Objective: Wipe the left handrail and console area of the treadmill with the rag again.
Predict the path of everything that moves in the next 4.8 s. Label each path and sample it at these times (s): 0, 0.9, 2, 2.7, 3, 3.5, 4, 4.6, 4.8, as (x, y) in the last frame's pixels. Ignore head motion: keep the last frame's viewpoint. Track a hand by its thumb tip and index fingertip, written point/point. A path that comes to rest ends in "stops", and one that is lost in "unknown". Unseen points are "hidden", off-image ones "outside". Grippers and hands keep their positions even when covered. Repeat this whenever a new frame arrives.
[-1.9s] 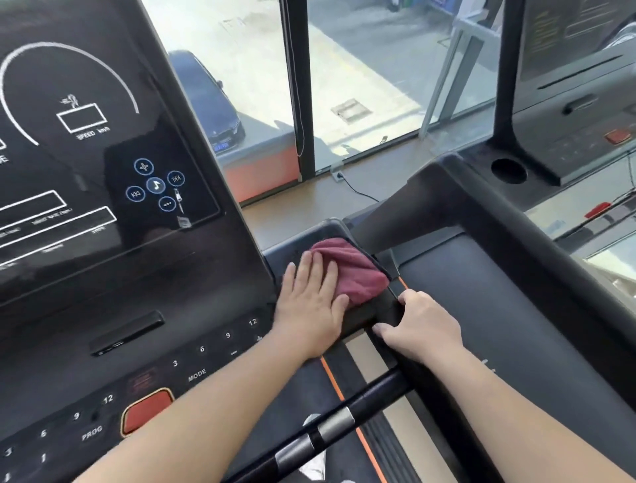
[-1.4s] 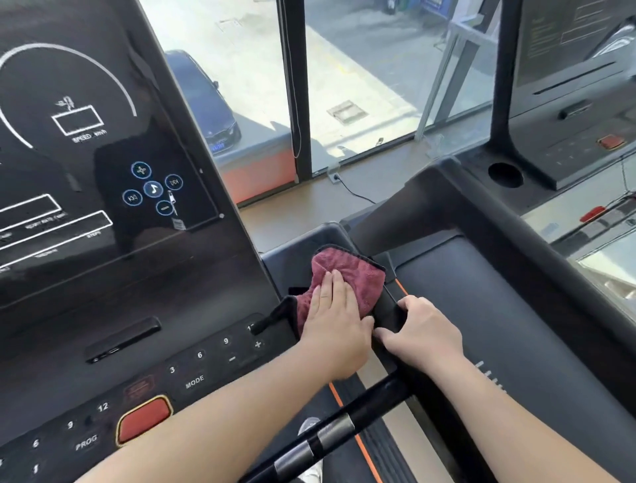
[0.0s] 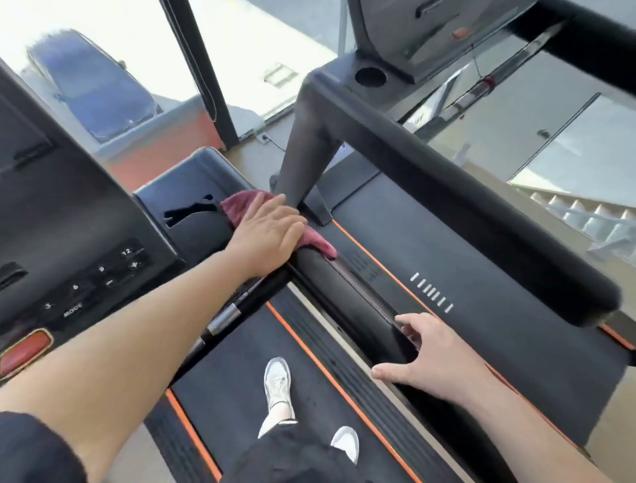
red and gray cleaning rag: (270, 221) (321, 267) (392, 349) (524, 480) (519, 474) (478, 429) (329, 282) (297, 256) (318, 273)
left hand: (296, 223)/(305, 224) (358, 279)/(342, 293) (423, 362)/(414, 340) outside/(537, 461) outside (360, 362)/(371, 351) (254, 267)/(263, 260) (244, 277)/(251, 268) (279, 314)/(287, 304)
right hand: (371, 374)/(390, 317) (413, 415)/(433, 368) outside/(519, 460) outside outside (409, 378)/(432, 350) (298, 272)/(315, 237) (275, 261)/(272, 221) (294, 274)/(289, 233)

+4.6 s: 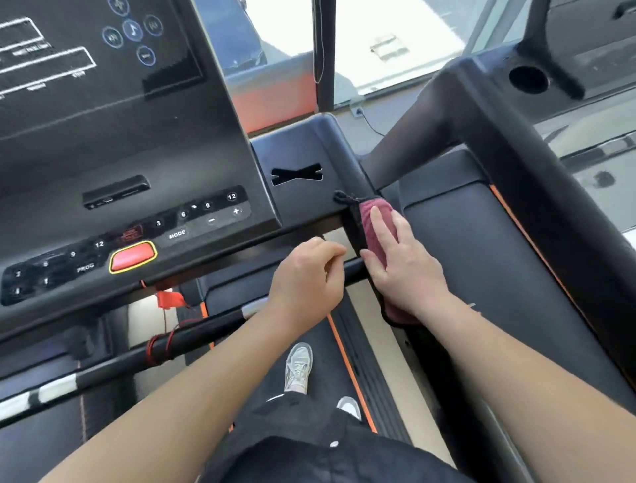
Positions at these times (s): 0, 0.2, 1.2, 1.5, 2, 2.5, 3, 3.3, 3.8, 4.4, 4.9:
red and gray cleaning rag: (390, 254) (408, 280) outside (461, 393) outside (493, 472) (448, 359) (477, 426) (469, 409) (490, 465) outside
left hand: (336, 259)/(344, 252) (360, 308)/(371, 301) (426, 455)/(421, 415) (426, 469)/(416, 427) outside outside/(438, 480) (485, 368)/(408, 339) (518, 430)/(431, 390) (513, 410)/(422, 370) (542, 467)/(443, 415) outside
right hand: (366, 251)/(376, 210) (382, 272)/(392, 229) (474, 478)/(498, 425) (431, 376)/(443, 328) outside (476, 458)/(453, 402) outside/(564, 458) (573, 470)/(551, 466) outside outside outside

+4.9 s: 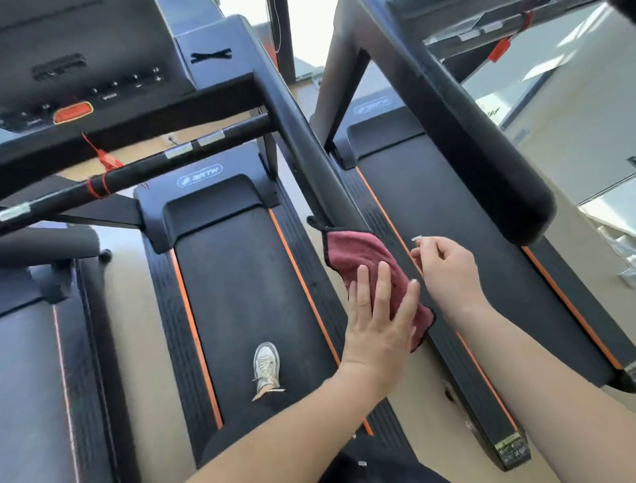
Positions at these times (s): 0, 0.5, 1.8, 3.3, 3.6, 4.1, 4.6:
red and gray cleaning rag: (376, 281) (349, 229) (234, 54) (315, 241) (330, 288) (457, 365) (522, 247)
left hand: (411, 328)/(411, 285) (342, 222)/(353, 209) (210, 84)/(222, 83) (318, 234)/(333, 240) (337, 248)/(353, 266) (484, 326)/(475, 335) (528, 233)/(527, 236)
right hand: (426, 240)/(410, 253) (350, 220)/(355, 206) (219, 69)/(232, 46) (322, 237)/(315, 235) (322, 302)/(303, 290) (526, 342)/(507, 373) (590, 210)/(578, 241)

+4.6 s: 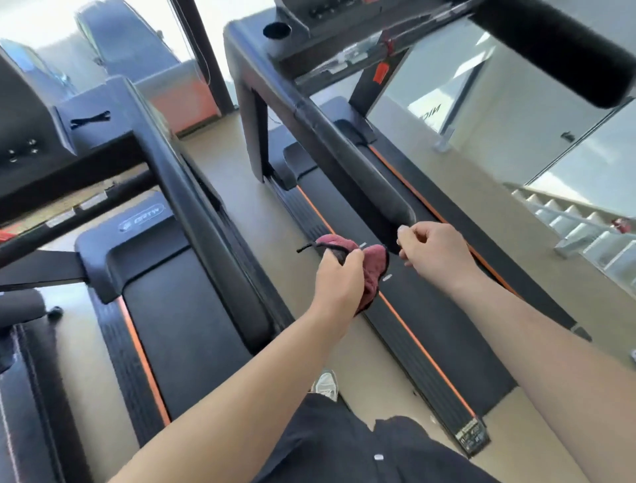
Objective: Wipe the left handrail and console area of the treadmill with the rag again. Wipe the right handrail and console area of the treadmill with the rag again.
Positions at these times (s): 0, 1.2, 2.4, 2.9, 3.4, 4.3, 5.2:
red and gray cleaning rag: (356, 267) (374, 63) (280, 19) (279, 23) (278, 23) (267, 9) (253, 13)
left hand: (356, 255)/(361, 255) (347, 30)/(358, 49) (292, 27)/(285, 31) (293, 32)/(283, 38) (291, 28)/(279, 36) (278, 6)/outside (265, 9)/(252, 10)
right hand: (403, 227)/(406, 253) (383, 35)/(380, 41) (310, 17)/(302, 13) (310, 10)/(299, 11) stops

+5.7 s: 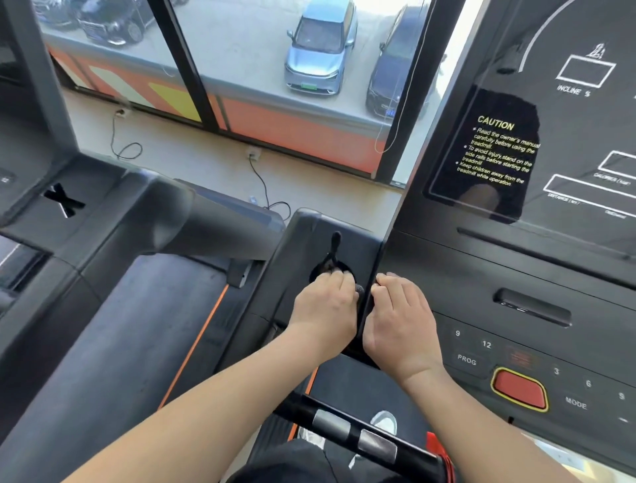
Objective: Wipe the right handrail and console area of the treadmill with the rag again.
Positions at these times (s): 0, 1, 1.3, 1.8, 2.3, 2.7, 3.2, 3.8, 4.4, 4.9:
red and gray cleaning rag: (335, 277) (277, 246) (306, 251) (304, 266) (337, 288) (286, 271) (278, 274) (306, 333) (289, 425) (267, 359)
left hand: (352, 291)/(345, 288) (269, 228)/(276, 230) (321, 268)/(317, 235) (305, 291)/(314, 268) (351, 290)/(344, 301) (284, 275)/(287, 256) (289, 271)/(274, 244) (303, 318)/(317, 305) (221, 419)/(214, 395) (205, 352)/(190, 292)
right hand: (381, 310)/(378, 295) (367, 291)/(366, 283) (361, 285)/(365, 269) (367, 284)/(365, 271) (369, 285)/(369, 264) (377, 285)/(368, 265) (368, 279)/(364, 268) (287, 300)/(274, 319) (290, 408)/(279, 408) (274, 319)/(264, 282)

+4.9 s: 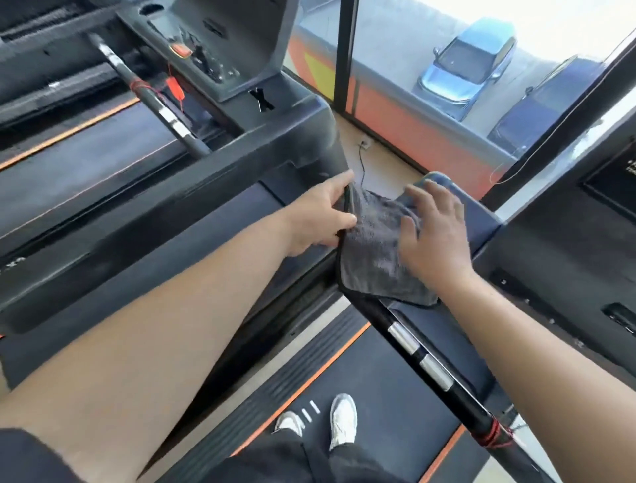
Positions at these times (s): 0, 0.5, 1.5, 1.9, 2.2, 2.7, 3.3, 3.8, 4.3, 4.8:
red and gray cleaning rag: (386, 249) (385, 239) (263, 330) (238, 348) (166, 413) (130, 451) (131, 439) (227, 359) (329, 275) (299, 295)
left hand: (349, 219)/(351, 177) (250, 270)/(262, 250) (110, 399)/(134, 384) (91, 429)/(109, 410) (88, 442)/(100, 426) (42, 452)/(59, 421) (61, 430)/(73, 404) (96, 396)/(114, 373) (209, 316)/(219, 299) (156, 351)/(168, 335)
right hand: (407, 219)/(409, 191) (339, 235)/(351, 250) (222, 328)/(237, 339) (194, 345)/(215, 359) (110, 422)/(143, 421) (62, 480)/(98, 465) (67, 453)/(100, 456) (187, 360)/(199, 369) (310, 265)/(316, 262) (259, 293)/(283, 300)

